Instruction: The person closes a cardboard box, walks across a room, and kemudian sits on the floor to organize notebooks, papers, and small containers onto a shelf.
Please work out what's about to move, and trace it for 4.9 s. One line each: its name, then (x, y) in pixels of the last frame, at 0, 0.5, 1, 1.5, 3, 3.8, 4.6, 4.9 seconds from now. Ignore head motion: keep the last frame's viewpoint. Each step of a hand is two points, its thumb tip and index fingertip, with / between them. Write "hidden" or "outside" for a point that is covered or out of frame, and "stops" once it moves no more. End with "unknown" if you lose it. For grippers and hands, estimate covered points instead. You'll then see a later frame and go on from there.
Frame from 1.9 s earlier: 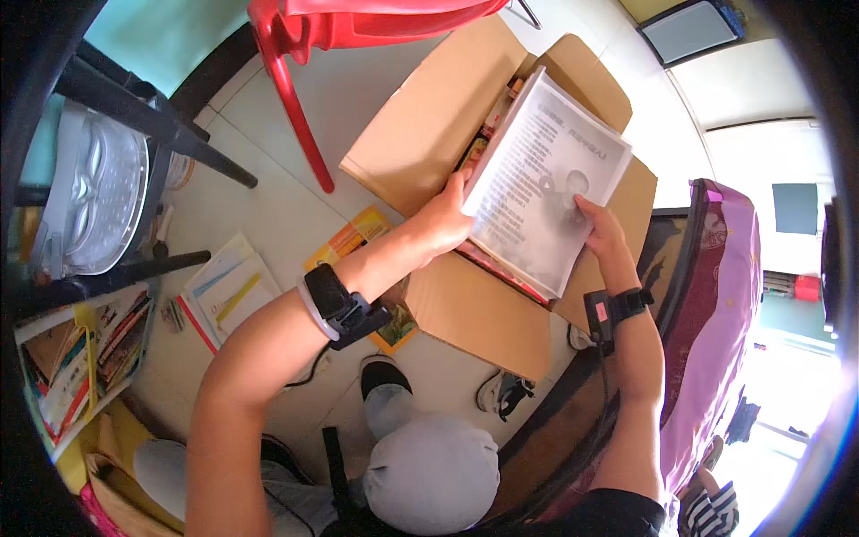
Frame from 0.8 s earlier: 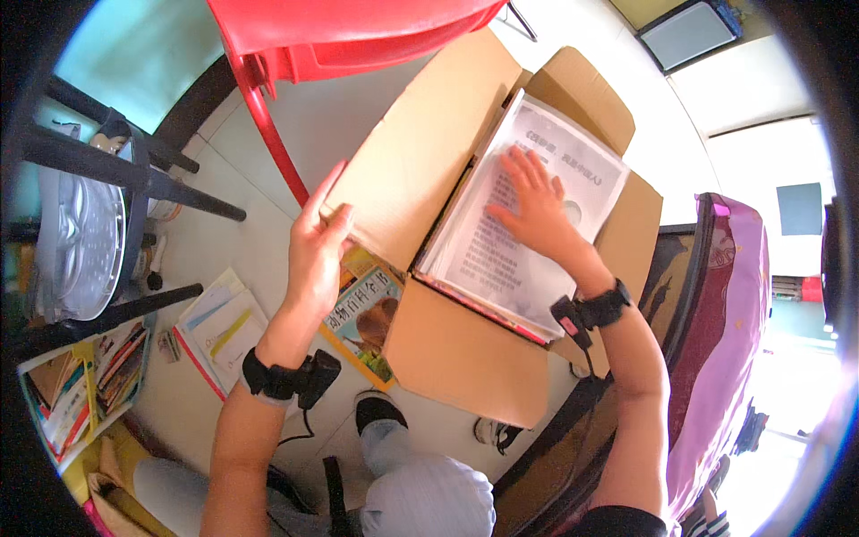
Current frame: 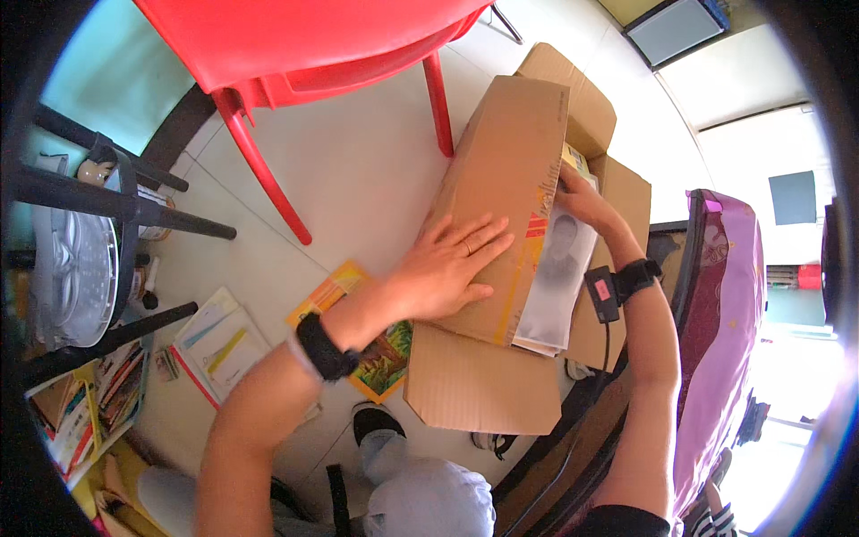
large brown cardboard box: (517, 235) (525, 234) (512, 241) (502, 261) (513, 196) (503, 202) (529, 265) (526, 269)
left hand: (491, 292)/(508, 240) (478, 288)/(502, 243) (472, 289)/(494, 245) (408, 335)/(456, 300) (511, 304)/(525, 257) (509, 317)/(524, 269) (498, 275)/(510, 239) (481, 282)/(489, 240)
right hand: (544, 193)/(539, 161) (629, 275)/(623, 274) (549, 292)/(541, 253) (544, 284)/(537, 243) (603, 140)/(608, 140) (543, 114)/(553, 113) (604, 210)/(613, 213) (599, 218)/(601, 227)

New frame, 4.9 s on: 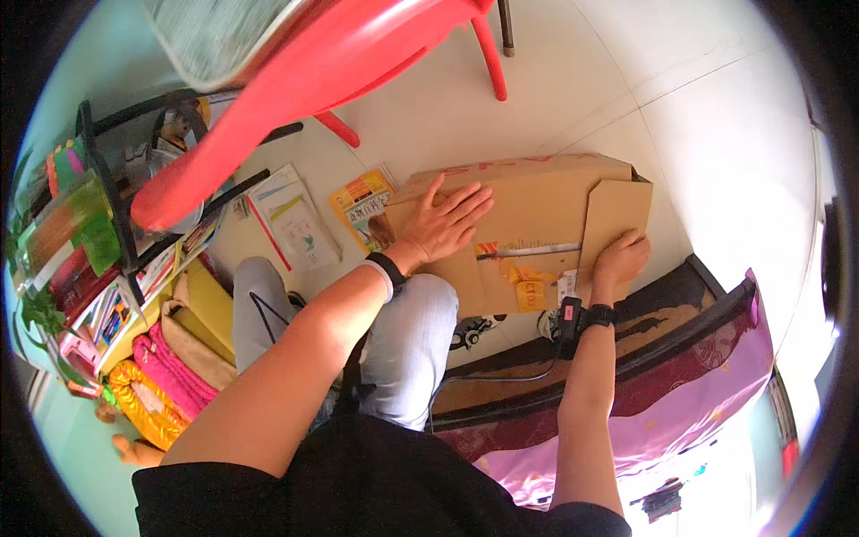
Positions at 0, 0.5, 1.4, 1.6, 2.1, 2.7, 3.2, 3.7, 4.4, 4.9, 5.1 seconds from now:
large brown cardboard box: (523, 235) (521, 233) (516, 232) (517, 245) (516, 236) (519, 239) (512, 240) (502, 253) (518, 251) (516, 262) (511, 266)
left hand: (470, 230)/(490, 203) (458, 213)/(465, 177) (452, 209)/(460, 175) (468, 207)/(475, 178) (461, 204)/(467, 178) (401, 257)/(395, 256) (398, 256)/(409, 260) (381, 257)/(400, 259) (396, 244)/(404, 252) (380, 247)/(403, 255) (371, 248)/(392, 253)
right hand: (634, 231)/(637, 238) (630, 232)/(635, 244) (615, 223)/(625, 239) (613, 221)/(632, 230) (606, 215)/(619, 218) (619, 218)/(632, 213) (635, 231)/(634, 226) (614, 286)/(636, 270) (688, 252)/(663, 245) (658, 262)/(638, 258) (649, 290)/(629, 285)

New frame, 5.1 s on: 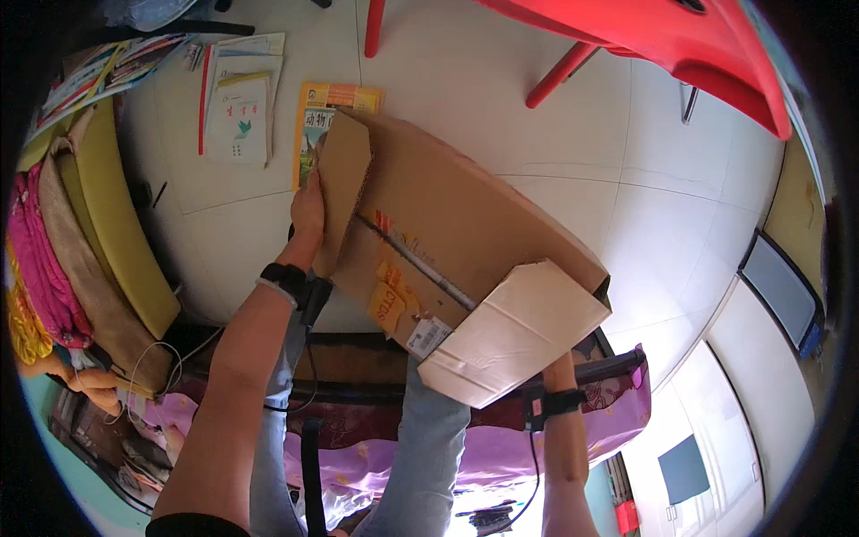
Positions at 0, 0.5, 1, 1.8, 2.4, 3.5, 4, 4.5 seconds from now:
large brown cardboard box: (454, 255) (510, 391) (715, 528) hidden hidden hidden hidden hidden
left hand: (310, 171)/(322, 189) (305, 278)/(328, 289) unknown
right hand: (569, 325)/(548, 315) (603, 444)/(583, 428) (714, 532)/(718, 520) unknown

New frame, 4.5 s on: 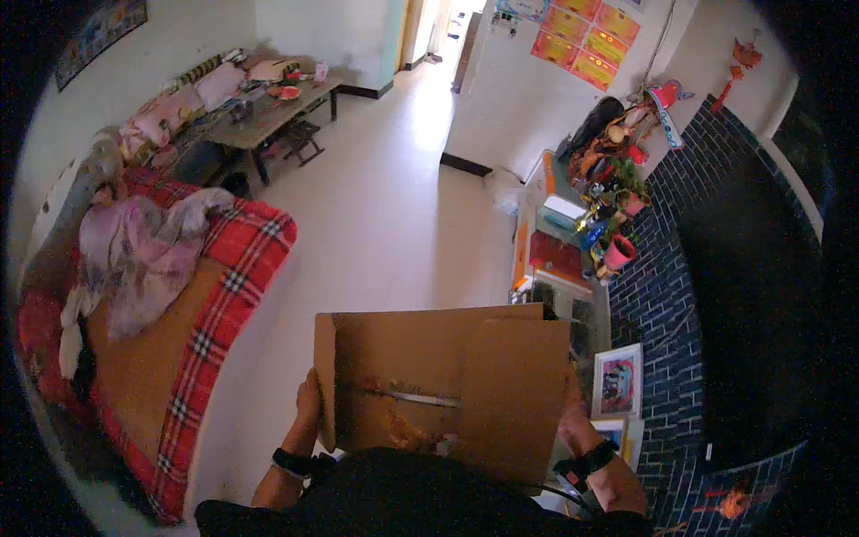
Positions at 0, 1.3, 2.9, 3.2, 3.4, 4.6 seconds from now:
large brown cardboard box: (440, 387) (403, 60) (351, 21) (339, 16) (335, 13) (318, 25)
left hand: (309, 367)/(323, 378) (348, 99)/(356, 109) (323, 52)/(325, 57) (314, 45)/(315, 50) (308, 46)/(311, 52) (286, 50)/(287, 56)
right hand: (566, 367)/(545, 363) (453, 68)/(446, 71) (365, 15)/(362, 19) (356, 11)/(353, 15) (352, 7)/(351, 11) (351, 25)/(348, 30)

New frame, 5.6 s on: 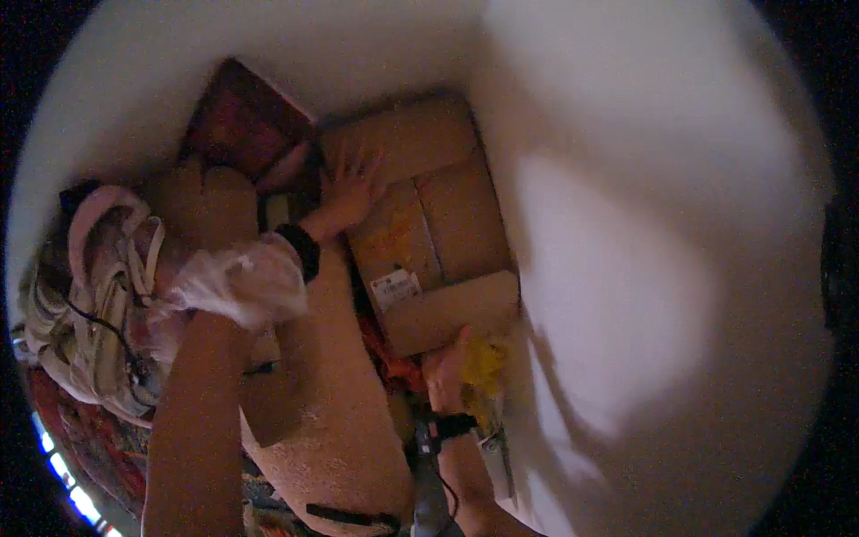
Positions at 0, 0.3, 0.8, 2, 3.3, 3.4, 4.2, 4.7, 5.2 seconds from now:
large brown cardboard box: (419, 222) (427, 229) (401, 274) (306, 281) hidden hidden hidden hidden hidden
small cardboard box with pink plaid backpack: (148, 302) (148, 302) (148, 302) (157, 325) (287, 296) (316, 268) (352, 240) (357, 262) (357, 262)
left hand: (386, 177)/(382, 140) (389, 187)/(390, 151) (376, 220)/(370, 181) (199, 376)/(197, 363) (337, 387)/(326, 367) (356, 366)/(336, 345) (399, 344)/(384, 328) (383, 497)/(380, 484) (406, 520)/(404, 510)
right hand: (469, 327)/(448, 312) (472, 327)/(453, 320) (449, 373)/(458, 339) (223, 355)/(238, 330) (492, 343)/(490, 328) (501, 322)/(497, 310) (503, 296)/(500, 284) (357, 441)/(357, 442) (397, 474)/(400, 472)

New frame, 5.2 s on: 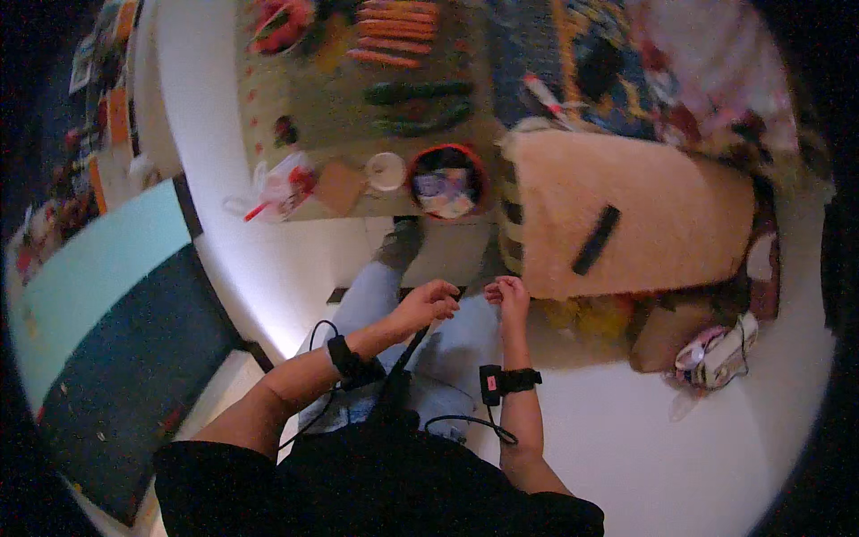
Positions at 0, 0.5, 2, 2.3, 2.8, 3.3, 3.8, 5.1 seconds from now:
white plastic bag with drink cup and red straw: (283, 187) (283, 187) (85, 250) hidden hidden hidden hidden hidden
left hand: (449, 302)/(456, 293) (267, 229)/(249, 212) (95, 225)/(109, 203) unknown
right hand: (501, 281)/(497, 280) (370, 237)/(370, 236) (67, 273)/(56, 236) unknown

